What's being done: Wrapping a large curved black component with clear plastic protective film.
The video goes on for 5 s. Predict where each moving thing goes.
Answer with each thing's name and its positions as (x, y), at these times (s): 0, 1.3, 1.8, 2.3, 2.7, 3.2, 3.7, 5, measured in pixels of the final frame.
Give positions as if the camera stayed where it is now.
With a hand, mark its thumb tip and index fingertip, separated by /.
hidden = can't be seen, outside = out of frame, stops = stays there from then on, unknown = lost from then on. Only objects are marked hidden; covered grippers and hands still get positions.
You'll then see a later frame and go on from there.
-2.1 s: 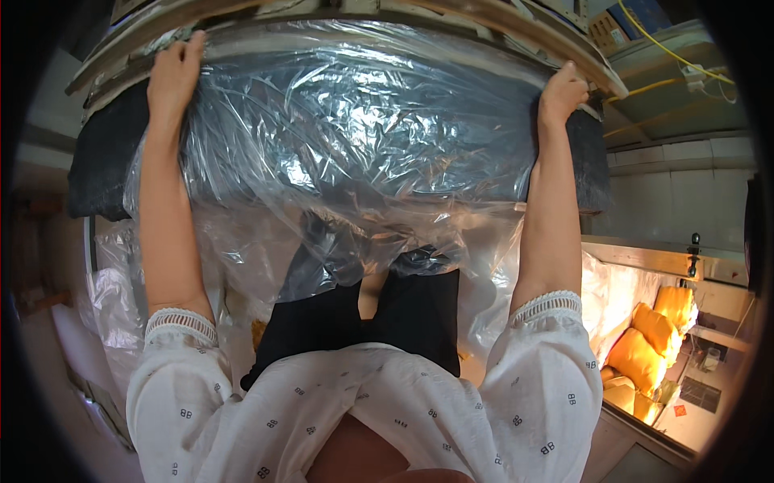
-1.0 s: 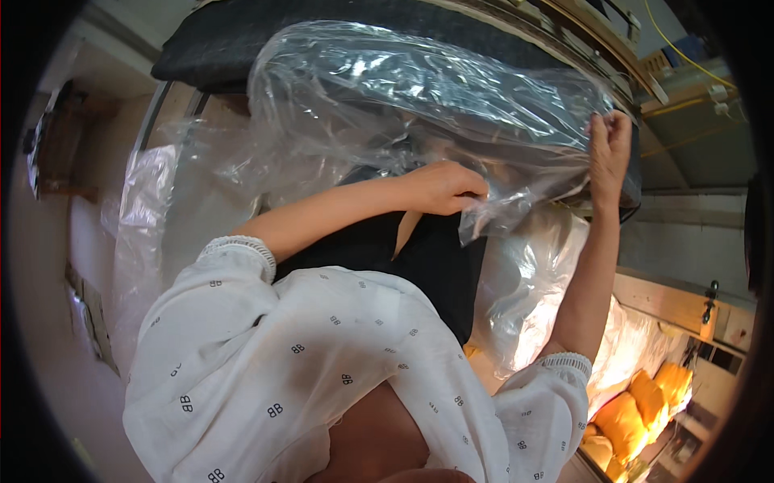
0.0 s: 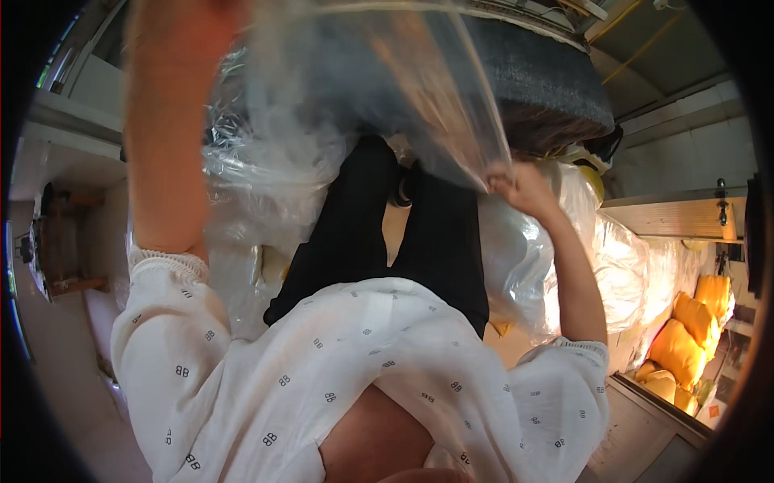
clear plastic film sheet: (363, 103) (399, 111) (426, 123) (444, 128) (461, 135) (490, 164) (523, 197) (343, 157)
right hand: (503, 185)/(501, 181) (571, 69)/(580, 59) (607, 149)/(601, 152) (531, 223)/(536, 231) (567, 262)/(565, 258) (576, 271)/(573, 268) (626, 303)/(626, 300) (467, 226)/(461, 223)

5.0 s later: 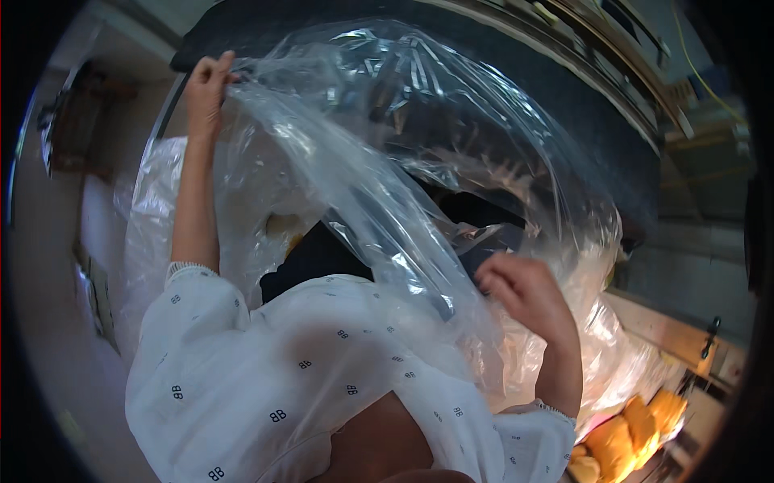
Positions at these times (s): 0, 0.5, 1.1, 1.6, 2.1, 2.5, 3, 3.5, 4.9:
clear plastic film sheet: (405, 169) (366, 153) (372, 156) (390, 146) (365, 139) (366, 160) (380, 171) (342, 105) (369, 127)
left hand: (234, 53)/(229, 72) (261, 83)/(247, 84) (338, 43)/(343, 41) (362, 26)/(370, 39) (337, 42)/(338, 33) (302, 211)/(304, 212) (344, 195)/(346, 192) (237, 39)/(237, 38) outside/(251, 2)
right hand: (490, 282)/(485, 275) (404, 101)/(413, 52) (402, 98)/(412, 50) (361, 69)/(354, 41) (355, 60)/(366, 55) (419, 52)/(416, 27) (424, 50)/(426, 44) (508, 61)/(514, 69) (505, 245)/(505, 246)

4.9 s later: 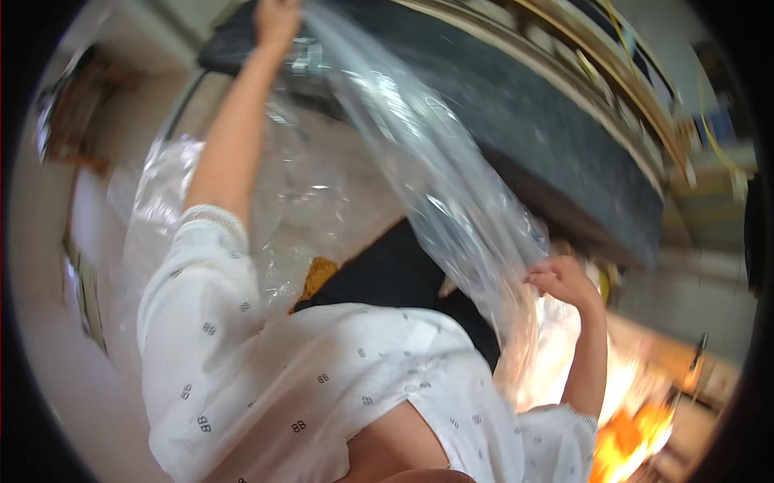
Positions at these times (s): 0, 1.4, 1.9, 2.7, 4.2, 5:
clear plastic film sheet: (429, 163) (449, 154) (414, 130) (412, 146) (487, 213) (469, 157)
left hand: outside outside outside outside (154, 38)/(149, 40) outside
right hand: (538, 280)/(536, 280) (668, 204)/(671, 206) (335, 32)/(336, 25) (470, 268)/(459, 273) (618, 219)/(623, 205) (692, 193)/(689, 191)

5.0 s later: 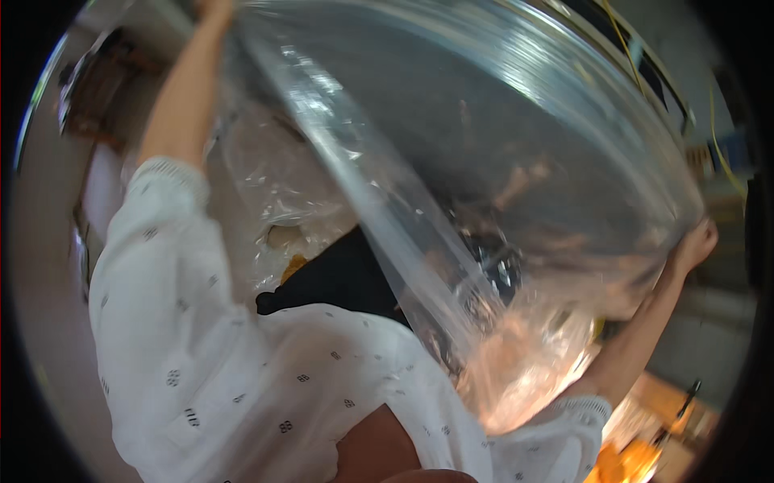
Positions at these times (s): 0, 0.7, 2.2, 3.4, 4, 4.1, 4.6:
clear plastic film sheet: (447, 169) (443, 127) (470, 203) (490, 246) (465, 188) (470, 185) (466, 176)
left hand: outside outside (240, 4)/outside (216, 145)/(218, 137) outside outside outside
right hand: (700, 231)/(697, 228) (671, 212)/(672, 217) (629, 248)/(642, 237) (637, 223)/(640, 218) (655, 197)/(657, 198) (658, 195)/(659, 198) (658, 196)/(666, 211)

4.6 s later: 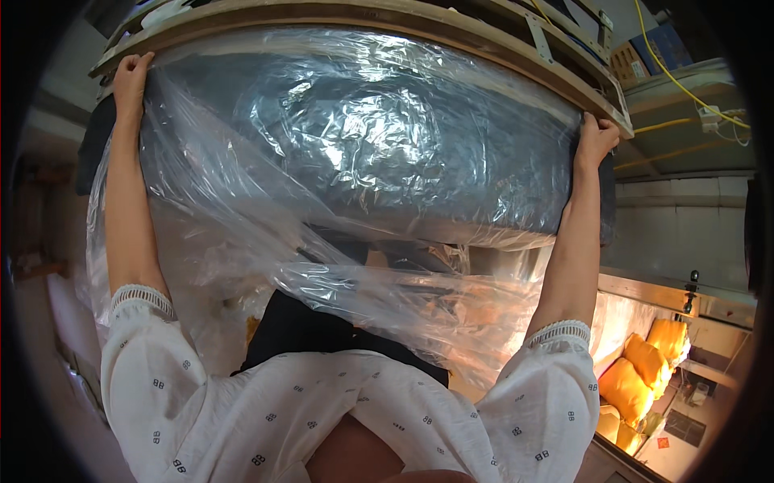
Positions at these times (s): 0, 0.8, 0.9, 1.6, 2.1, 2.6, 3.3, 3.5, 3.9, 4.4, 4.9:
clear plastic film sheet: (357, 187) (349, 183) (343, 188) (302, 213) (252, 245) (365, 314) (394, 352) (391, 351) (373, 336) (363, 365) (378, 305)
left hand: (149, 52)/(143, 62) (296, 57)/(291, 46) (365, 57)/(359, 46) (191, 266)/(180, 260) (169, 346)/(176, 323) (399, 427)/(433, 395) (354, 346)/(362, 332) (343, 339)/(343, 330) (347, 360)/(341, 349) (322, 370)/(315, 368) (292, 264)/(293, 258)
right hand: (588, 111)/(600, 122) (627, 185)/(637, 177) (593, 165)/(603, 144) (479, 147)/(480, 110) (349, 271)/(345, 254) (537, 305)/(533, 256) (395, 380)/(382, 366) (393, 380)/(379, 365) (381, 360)/(374, 349) (368, 369)/(389, 344) (474, 220)/(473, 212)

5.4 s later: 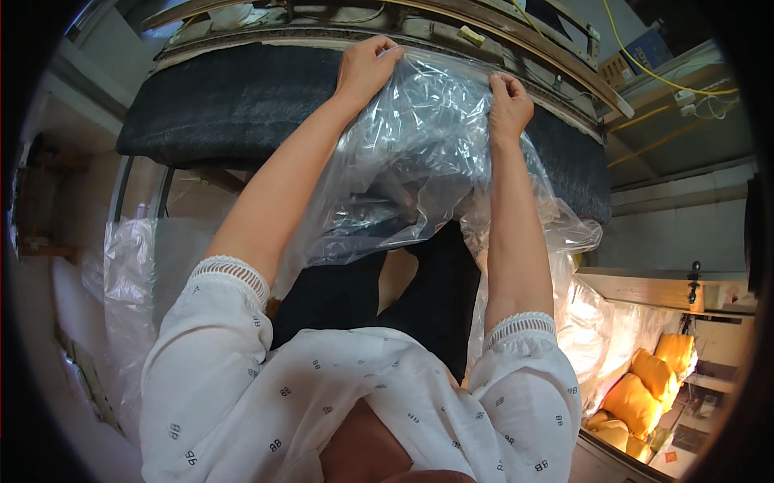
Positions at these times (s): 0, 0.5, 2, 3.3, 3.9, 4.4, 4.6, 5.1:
clear plastic film sheet: (423, 169) (421, 156) (443, 214) (466, 251) (439, 291) (501, 226) (454, 214) (393, 199)
left hand: (401, 51)/(396, 50) (411, 38)/(393, 42) (335, 238)/(337, 235) (422, 246)/(449, 237) (178, 45)/(184, 40) (150, 97)/(149, 98) (112, 127)/(108, 127) (214, 47)/(217, 51)
right hand: (495, 76)/(495, 77) (499, 69)/(514, 72) (464, 192)/(459, 171) (494, 281)/(498, 271) (545, 426)/(551, 420) (726, 236)/(734, 218) (593, 173)/(602, 160) (628, 177)/(636, 178)

